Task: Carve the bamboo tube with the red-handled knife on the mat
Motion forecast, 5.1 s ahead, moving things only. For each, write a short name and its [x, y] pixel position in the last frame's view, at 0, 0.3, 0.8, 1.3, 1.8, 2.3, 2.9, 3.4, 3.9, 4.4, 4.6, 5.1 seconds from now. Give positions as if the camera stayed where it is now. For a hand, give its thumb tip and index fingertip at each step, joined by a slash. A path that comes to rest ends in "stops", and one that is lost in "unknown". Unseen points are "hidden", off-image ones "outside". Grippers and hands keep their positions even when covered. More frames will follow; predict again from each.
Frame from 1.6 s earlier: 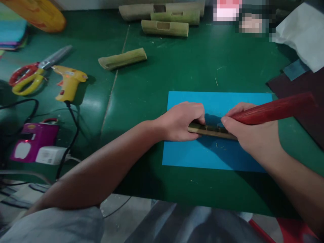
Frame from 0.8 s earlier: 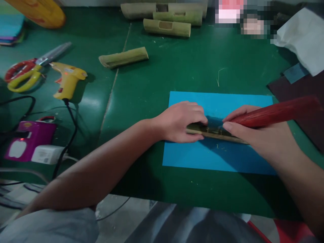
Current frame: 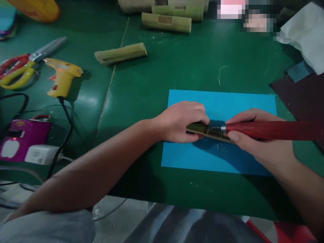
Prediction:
red-handled carving knife: [268, 130] [268, 130] [266, 128] [266, 132] [272, 135] [275, 136] [272, 135] [275, 135] [273, 132] [273, 133] [273, 132] [267, 132]
right hand: [222, 128]/[225, 125] [222, 128]/[226, 126] [220, 128]/[223, 125] [217, 130]/[218, 126] [223, 128]/[225, 130] [227, 128]/[233, 133] [226, 129]/[229, 129] [227, 130]/[233, 134] [224, 129]/[231, 133] [225, 130]/[230, 133] [228, 128]/[232, 131] [217, 129]/[219, 124]

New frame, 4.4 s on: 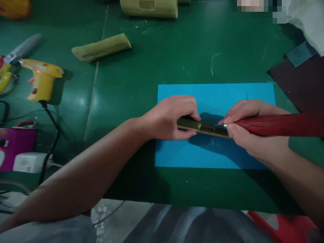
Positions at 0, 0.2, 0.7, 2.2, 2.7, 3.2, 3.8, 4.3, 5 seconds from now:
red-handled carving knife: [271, 126] [271, 125] [264, 124] [272, 121] [262, 117] [262, 117] [264, 126] [270, 125] [269, 123]
right hand: [220, 124]/[224, 128] [222, 122]/[226, 125] [211, 125]/[212, 119] [211, 123]/[221, 121] [208, 130]/[213, 117] [208, 129]/[213, 117] [210, 123]/[212, 123] [218, 121]/[231, 126] [220, 118]/[224, 122]

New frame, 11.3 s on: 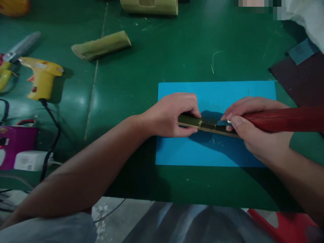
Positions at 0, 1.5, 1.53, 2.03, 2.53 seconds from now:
left hand: [194, 125]/[195, 121] [185, 89]/[186, 93] [182, 87]/[184, 94] [193, 93]/[190, 87] [165, 89]/[189, 81]
right hand: [223, 117]/[229, 124] [214, 120]/[218, 120] stops

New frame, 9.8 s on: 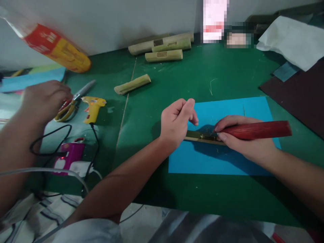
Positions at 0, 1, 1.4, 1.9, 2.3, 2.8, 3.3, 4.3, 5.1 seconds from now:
red-handled carving knife: [252, 131] [245, 133] [243, 133] [254, 135] [260, 136] [262, 133] [259, 133] [265, 133] [249, 133]
left hand: [203, 92]/[191, 115] [200, 98]/[204, 125] [203, 97]/[203, 124] [205, 98]/[203, 123] [208, 98]/[203, 124] [211, 99]/[204, 123] [213, 100]/[204, 124] stops
right hand: [213, 134]/[216, 133] [209, 139]/[209, 131] [209, 138]/[208, 131] [216, 134]/[219, 137] [218, 134]/[220, 137] [217, 133]/[223, 136] [217, 133]/[220, 136] [219, 133]/[224, 138] [212, 136]/[211, 130]

